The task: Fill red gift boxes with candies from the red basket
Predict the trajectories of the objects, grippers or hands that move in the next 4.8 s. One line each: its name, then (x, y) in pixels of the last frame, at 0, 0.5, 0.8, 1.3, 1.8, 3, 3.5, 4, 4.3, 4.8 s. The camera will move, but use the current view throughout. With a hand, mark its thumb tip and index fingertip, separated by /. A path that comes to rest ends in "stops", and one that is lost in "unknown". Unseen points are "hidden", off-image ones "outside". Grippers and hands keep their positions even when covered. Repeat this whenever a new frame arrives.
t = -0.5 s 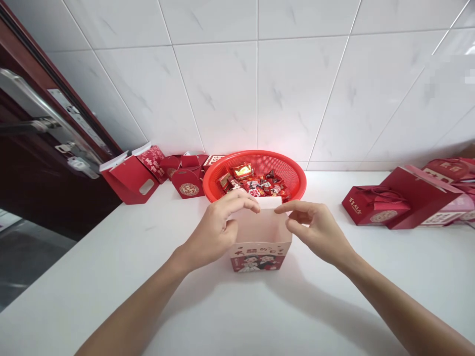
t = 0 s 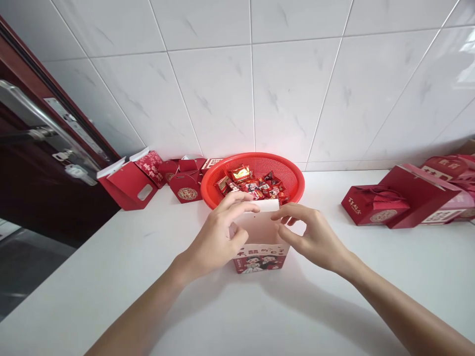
bunch of red and orange candy packets: (240, 174) (240, 174) (240, 174) (240, 174) hidden (242, 173) (247, 174) (246, 177) (246, 184) (247, 162)
left hand: (238, 228)/(262, 215) (246, 233)/(265, 221) (261, 232)/(271, 230) (230, 188)/(236, 185) (231, 196)/(240, 188) (238, 183)/(237, 183) (243, 184)/(245, 178) (239, 193)/(245, 191) (240, 185)/(243, 178) (245, 167)/(242, 158)
right hand: (278, 224)/(271, 225) (270, 179)/(267, 181) (244, 195)/(241, 182) (245, 201)/(241, 190) unknown

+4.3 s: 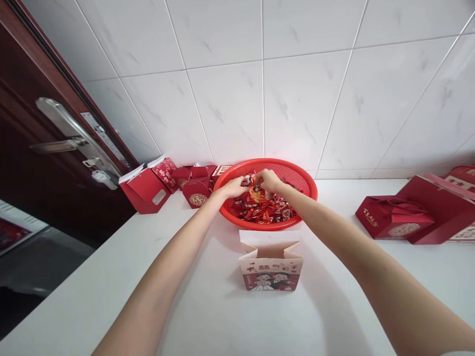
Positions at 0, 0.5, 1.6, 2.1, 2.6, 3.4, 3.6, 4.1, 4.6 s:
bunch of red and orange candy packets: (256, 191) (258, 169) (296, 151) (292, 154) (291, 153) (300, 151) stops
left hand: (249, 191)/(252, 184) (256, 174)/(252, 166) (256, 195)/(258, 191) (273, 147)/(267, 150) (278, 149)/(275, 153) (281, 197)/(268, 192) (265, 185)/(262, 183) (272, 190)/(279, 192) (273, 200)/(276, 200)
right hand: (258, 186)/(254, 186) (251, 167)/(255, 167) (287, 152)/(289, 150) (285, 152)/(286, 154) (278, 157)/(282, 153) (287, 153)/(290, 150) stops

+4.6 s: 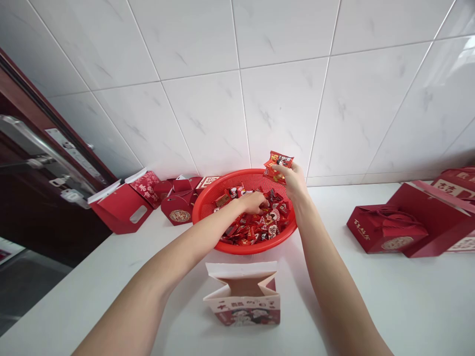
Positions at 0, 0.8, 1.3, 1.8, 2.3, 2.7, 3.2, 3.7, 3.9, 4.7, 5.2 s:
bunch of red and orange candy packets: (279, 166) (282, 164) (276, 167) (274, 168) (280, 167) (276, 168) (271, 169) (269, 170) (269, 172) (276, 168) (276, 168)
left hand: (261, 213)/(263, 213) (264, 169)/(260, 174) (263, 165)/(261, 172) (266, 168)/(262, 178) (270, 188)/(265, 197) (271, 216)/(264, 213) (268, 168)/(265, 171) (268, 170)/(263, 172) (268, 171)/(264, 172) (258, 201)/(264, 198) (257, 213)/(265, 202)

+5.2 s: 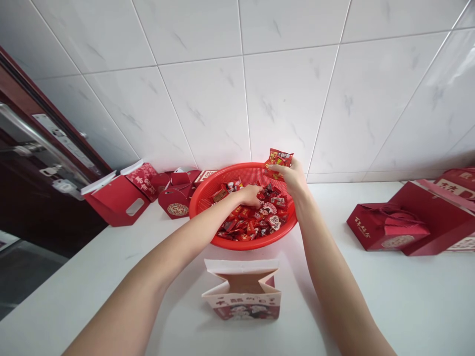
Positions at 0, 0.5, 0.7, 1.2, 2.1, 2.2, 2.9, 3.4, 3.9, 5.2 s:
left hand: (257, 208)/(264, 198) (258, 188)/(260, 186) (252, 184)/(257, 181) (259, 169)/(258, 172) (246, 212)/(254, 208) (244, 216)/(257, 209) (260, 199)/(249, 201) (249, 213)/(247, 208) (253, 223)/(248, 214) (262, 227)/(266, 213)

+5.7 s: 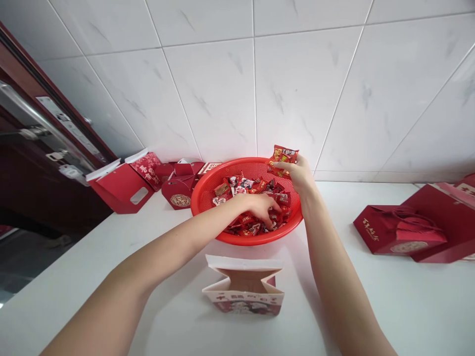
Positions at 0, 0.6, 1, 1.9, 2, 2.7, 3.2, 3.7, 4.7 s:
bunch of red and orange candy packets: (284, 160) (284, 160) (284, 160) (293, 155) (298, 159) (304, 162) (287, 170) (264, 181) (249, 191)
left hand: (271, 227)/(280, 215) (265, 226)/(267, 220) (255, 195)/(263, 188) (235, 205)/(250, 201) (245, 207)/(257, 206) (280, 204)/(275, 197) (260, 172)/(257, 176) (256, 179)/(254, 184) (239, 180)/(232, 188)
right hand: (273, 163)/(281, 157) (272, 163)/(280, 157) (272, 163)/(280, 158) (283, 159)/(287, 151) (288, 162)/(292, 154) (291, 167)/(295, 157) (273, 176)/(279, 162) (250, 188)/(255, 176) (235, 202)/(237, 186)

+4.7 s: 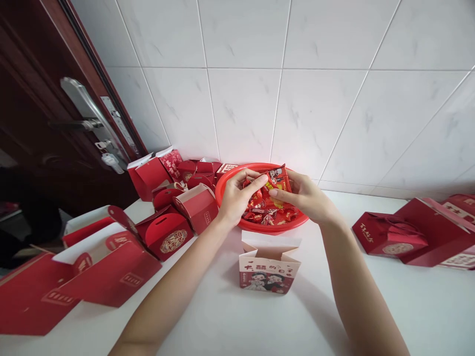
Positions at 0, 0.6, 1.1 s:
bunch of red and orange candy packets: (277, 185) (278, 186) (291, 213)
red candy packet with yellow label: (263, 185) (257, 187) (229, 299)
left hand: (271, 176)/(262, 182) (261, 174)/(252, 185) (240, 279)/(274, 273)
right hand: (269, 191)/(265, 181) (270, 194)/(269, 179) (285, 234)/(277, 214)

